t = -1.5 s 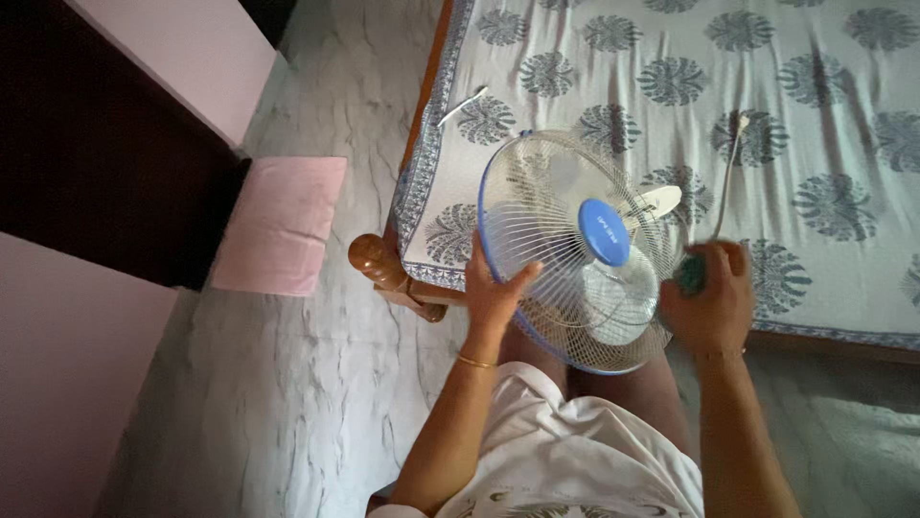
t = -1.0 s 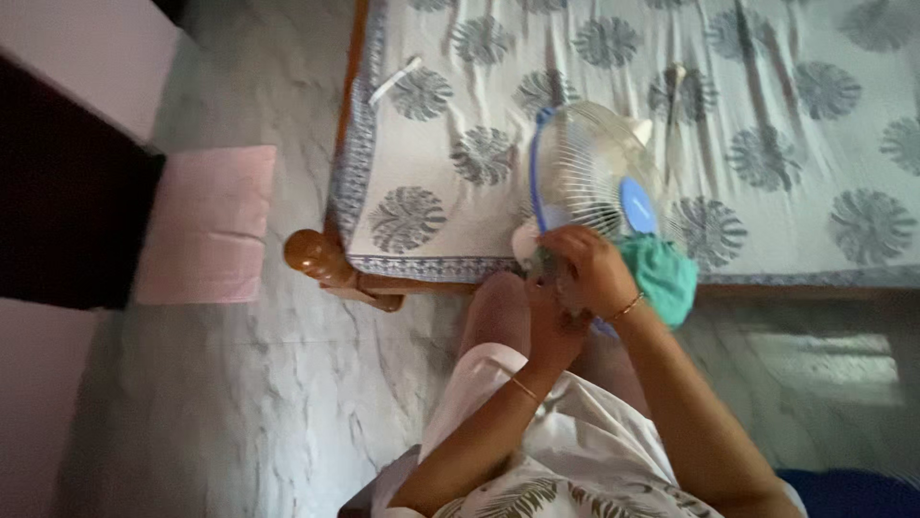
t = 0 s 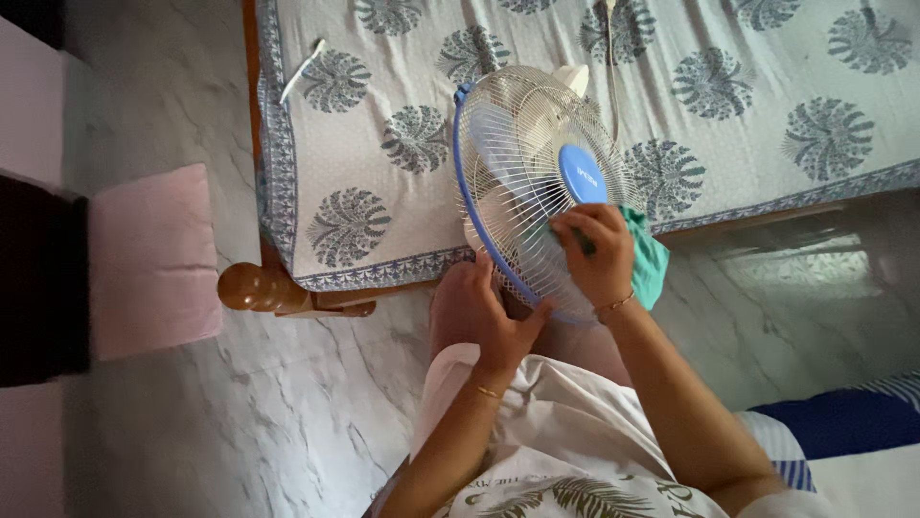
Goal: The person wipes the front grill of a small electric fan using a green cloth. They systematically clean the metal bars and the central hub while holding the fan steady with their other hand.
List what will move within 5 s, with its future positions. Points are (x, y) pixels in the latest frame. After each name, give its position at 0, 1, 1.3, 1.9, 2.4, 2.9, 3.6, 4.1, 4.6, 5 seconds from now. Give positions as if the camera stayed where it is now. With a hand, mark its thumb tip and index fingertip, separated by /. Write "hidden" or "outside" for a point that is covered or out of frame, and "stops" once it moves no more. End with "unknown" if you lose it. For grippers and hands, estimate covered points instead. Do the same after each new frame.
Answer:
white and blue table fan: (543, 187) (542, 190) (541, 205) (549, 211) (534, 209) (532, 212) (538, 218) (532, 219) (518, 213) (529, 215)
green cloth: (640, 256) (625, 274) (637, 282) (636, 271) (607, 267) (608, 263) (609, 259) (605, 264) (588, 271) (596, 269)
left hand: (552, 300)/(484, 258) (491, 266)/(460, 235) (515, 288)/(493, 250) (488, 294)/(499, 262) (490, 284)/(474, 270) (487, 291)/(477, 257) (496, 296)/(458, 245) (511, 323)/(457, 268) (505, 337)/(441, 274) (520, 329)/(468, 268)
right hand: (561, 225)/(559, 220) (531, 282)/(528, 276) (558, 256)/(553, 252) (546, 246)/(544, 239) (521, 250)/(511, 245) (518, 250)/(514, 244) (528, 248)/(516, 239) (520, 277)/(521, 265) (502, 304)/(478, 290) (507, 258)/(493, 248)

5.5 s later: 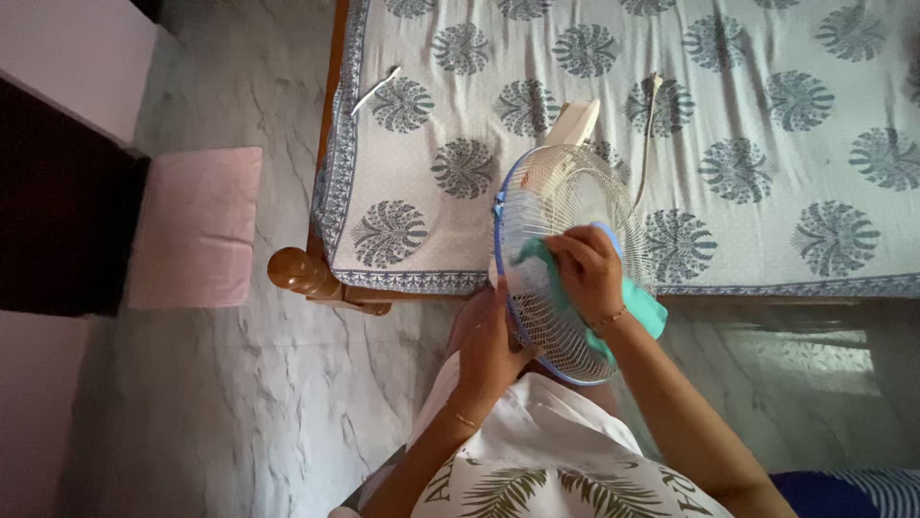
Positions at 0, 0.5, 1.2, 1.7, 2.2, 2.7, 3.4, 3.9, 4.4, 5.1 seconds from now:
green cloth: (630, 307) (618, 290) (605, 275) (616, 279) (627, 285) (613, 268) (631, 299) (572, 305) (581, 303) (595, 298)
left hand: (542, 352)/(497, 276) (512, 284)/(502, 277) (521, 269)/(475, 237) (499, 272)/(470, 237) (504, 270)/(482, 235) (502, 266)/(474, 235) (494, 271)/(478, 237) (493, 278)/(479, 243) (496, 274)/(478, 242) (502, 275)/(483, 242)
right hand: (562, 249)/(552, 241) (528, 262)/(517, 250) (512, 272)/(501, 260) (525, 258)/(514, 245) (544, 257)/(533, 246) (514, 243)/(499, 230) (574, 302)/(564, 287) (551, 228)/(543, 224) (545, 251)/(529, 236) (539, 245)/(531, 234)

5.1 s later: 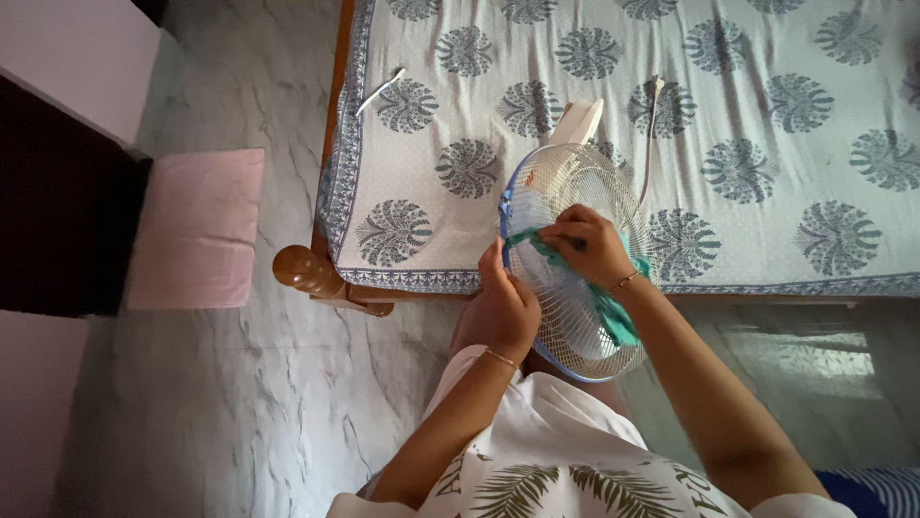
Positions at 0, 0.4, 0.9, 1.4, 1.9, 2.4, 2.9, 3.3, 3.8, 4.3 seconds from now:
green cloth: (605, 295) (618, 267) (612, 259) (620, 278) (630, 262) (613, 246) (613, 248) (628, 258) (611, 247) (614, 243)
left hand: (512, 272)/(494, 238) (514, 269)/(500, 235) (511, 281)/(501, 253) (510, 269)/(500, 237) (512, 269)/(498, 237) (509, 267)/(501, 235) (509, 270)/(501, 237) (513, 270)/(503, 236) (508, 273)/(499, 239) (529, 227)/(502, 194)
right hand: (548, 242)/(541, 232) (523, 242)/(519, 231) (529, 218)/(524, 206) (546, 233)/(546, 220) (535, 230)/(534, 215) (502, 214)/(501, 202) (512, 211)/(507, 202) (546, 210)/(548, 202) (517, 188)/(519, 181) (528, 185)/(525, 177)

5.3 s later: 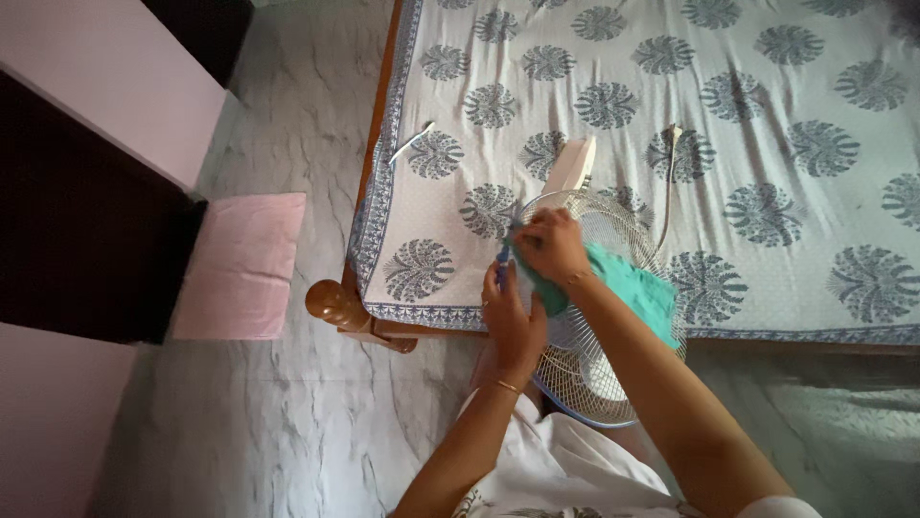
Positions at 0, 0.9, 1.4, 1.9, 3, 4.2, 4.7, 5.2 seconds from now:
green cloth: (627, 289) (651, 307) (570, 256) (615, 263) (608, 252) (621, 253) (633, 257) (630, 247)
right hand: (520, 242)/(516, 234) (565, 271)/(561, 258) (547, 182)/(543, 186) (547, 247)/(537, 232) (520, 217)/(519, 212) (523, 218)/(518, 208) (550, 240)/(545, 225) (531, 208)/(529, 203)

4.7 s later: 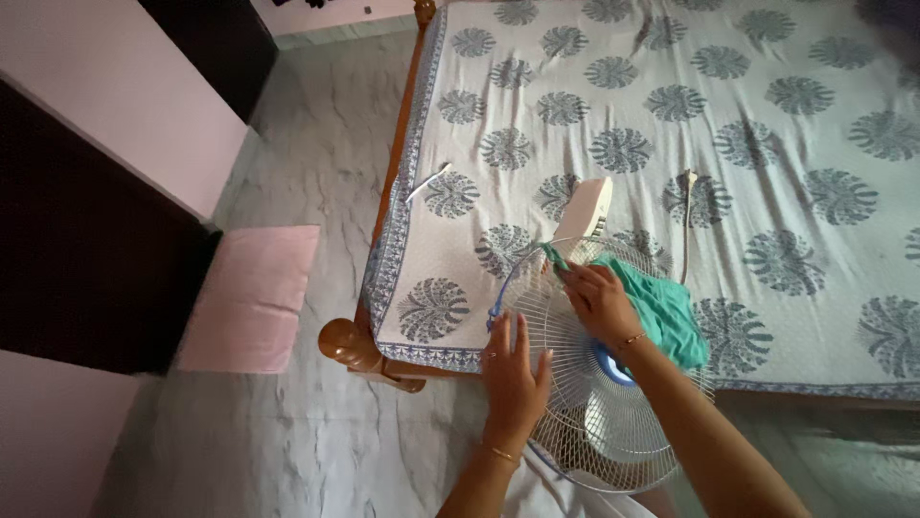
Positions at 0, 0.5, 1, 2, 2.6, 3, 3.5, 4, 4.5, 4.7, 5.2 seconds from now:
green cloth: (655, 309) (651, 297) (678, 317) (648, 293) (653, 292) (662, 304) (656, 300) (666, 312) stops
left hand: (548, 353)/(518, 315) (545, 352)/(513, 316) (540, 353)/(512, 315) (565, 355)/(562, 322) (563, 358)/(563, 324) (564, 367)/(549, 336) (566, 360)/(560, 320) stops
right hand: (568, 287)/(562, 272) (547, 253)/(545, 248) (636, 258)/(632, 245) (548, 243)/(550, 242) (570, 238)/(558, 231) (577, 272)/(571, 262) (564, 237)/(562, 238) (584, 260)/(573, 250) (590, 279)/(584, 267) (592, 277)/(584, 259) (588, 255)/(587, 247)

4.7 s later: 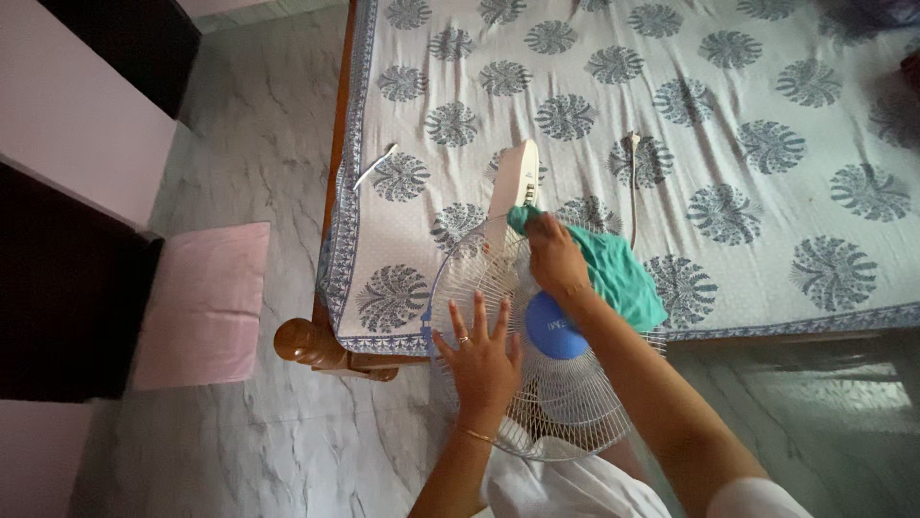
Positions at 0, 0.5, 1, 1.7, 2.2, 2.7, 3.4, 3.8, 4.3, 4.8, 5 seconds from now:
green cloth: (614, 273) (614, 269) (616, 264) (630, 273) (636, 284) (646, 269) (638, 280) (635, 276) (635, 262) (628, 261) (631, 254)
left hand: (515, 334)/(503, 297) (518, 338)/(504, 299) (520, 338)/(506, 296) (517, 340)/(505, 302) (514, 342)/(503, 304) (522, 343)/(500, 305) (559, 320)/(543, 279) (571, 331)/(545, 283) stops
right hand: (538, 247)/(529, 230) (532, 226)/(531, 218) (542, 199)/(546, 205) (553, 212)/(554, 217) (573, 264)/(567, 249) (563, 208)/(567, 215) (564, 218)/(567, 221) (564, 229)/(566, 224) (558, 200)/(570, 213) (564, 240)/(566, 226) (563, 199)/(574, 212)

